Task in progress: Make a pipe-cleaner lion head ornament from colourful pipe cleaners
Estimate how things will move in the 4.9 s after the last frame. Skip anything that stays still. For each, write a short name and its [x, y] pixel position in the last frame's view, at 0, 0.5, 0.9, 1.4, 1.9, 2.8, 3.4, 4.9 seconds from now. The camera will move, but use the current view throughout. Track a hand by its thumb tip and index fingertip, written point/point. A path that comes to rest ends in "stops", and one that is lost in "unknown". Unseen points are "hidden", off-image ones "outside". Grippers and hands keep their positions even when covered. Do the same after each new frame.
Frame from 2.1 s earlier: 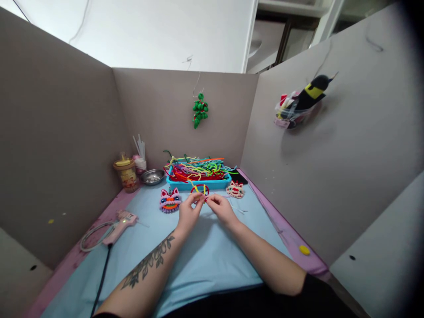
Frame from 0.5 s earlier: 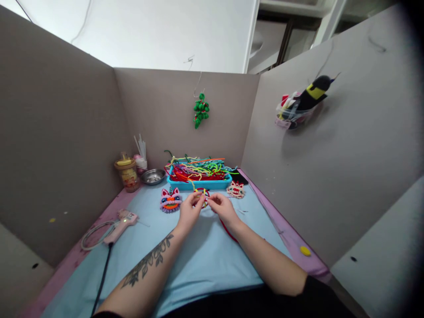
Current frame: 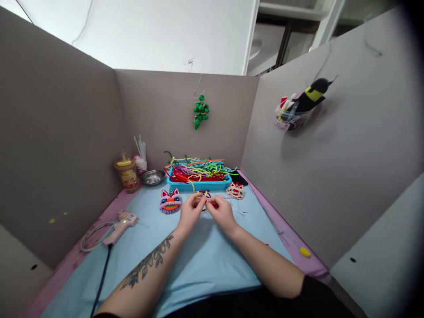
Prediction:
left hand: [206, 199]/[204, 195] [207, 201]/[202, 195] [205, 201]/[201, 195] [203, 200]/[198, 192] [202, 202]/[200, 194] [203, 208]/[202, 193] [206, 204]/[200, 193] [207, 201]/[199, 191]

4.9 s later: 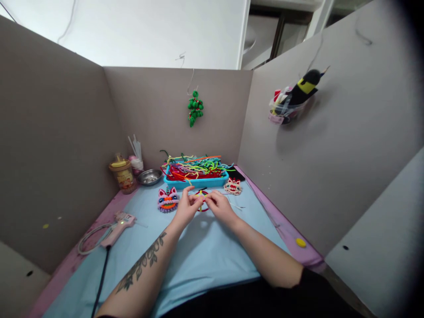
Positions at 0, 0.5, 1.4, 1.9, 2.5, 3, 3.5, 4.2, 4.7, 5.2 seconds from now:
left hand: [204, 198]/[196, 188] [196, 193]/[187, 186] [195, 193]/[187, 189] [199, 195]/[192, 190] [196, 193]/[190, 190] [198, 194]/[191, 190] [194, 191]/[186, 189] [196, 193]/[187, 192] [192, 190]/[185, 190] [201, 196]/[192, 192]
right hand: [207, 198]/[204, 202] [214, 196]/[209, 190] [223, 185]/[223, 189] [214, 193]/[215, 195] [209, 199]/[209, 192] [214, 193]/[215, 192] [211, 197]/[215, 185] [196, 221]/[189, 213] [204, 241]/[195, 246] [209, 197]/[206, 195]

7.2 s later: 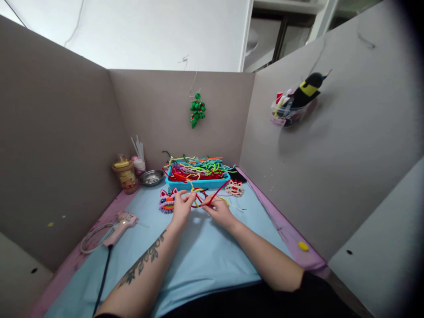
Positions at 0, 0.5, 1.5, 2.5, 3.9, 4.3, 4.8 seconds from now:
left hand: [195, 193]/[187, 191] [197, 197]/[190, 193] [204, 199]/[195, 196] stops
right hand: [203, 207]/[201, 206] [209, 200]/[206, 201] [207, 202]/[208, 205] [208, 198]/[209, 203] stops

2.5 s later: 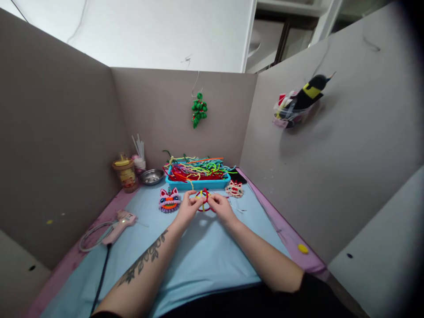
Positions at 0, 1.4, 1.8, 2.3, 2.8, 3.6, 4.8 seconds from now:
right hand: [207, 198]/[209, 203] [207, 199]/[207, 202] [207, 200]/[208, 206] [209, 198]/[209, 205] [208, 199]/[207, 202] [213, 194]/[211, 198] [219, 191]/[217, 194]

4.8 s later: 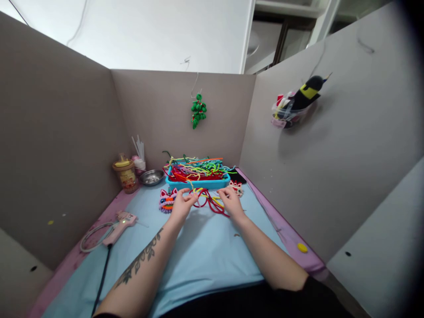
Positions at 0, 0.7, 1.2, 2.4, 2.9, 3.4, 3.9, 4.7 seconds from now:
left hand: [199, 195]/[190, 190] [196, 193]/[190, 189] [200, 199]/[192, 196] [205, 203]/[200, 196] stops
right hand: [219, 191]/[217, 194] [213, 202]/[216, 206] [220, 191]/[219, 194] unknown

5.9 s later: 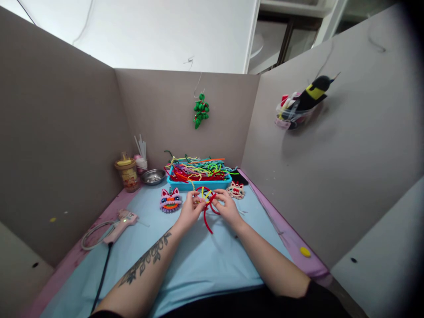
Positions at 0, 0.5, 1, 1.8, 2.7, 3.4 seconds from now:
left hand: [206, 201]/[199, 195] [201, 196]/[193, 193] [197, 195]/[190, 193] [204, 198]/[195, 194] [207, 203]/[200, 196] [205, 200]/[197, 194]
right hand: [213, 200]/[211, 199] [210, 211]/[202, 204] [202, 215]/[197, 215] [211, 202]/[207, 199] [211, 201]/[208, 204] [213, 203]/[208, 198]

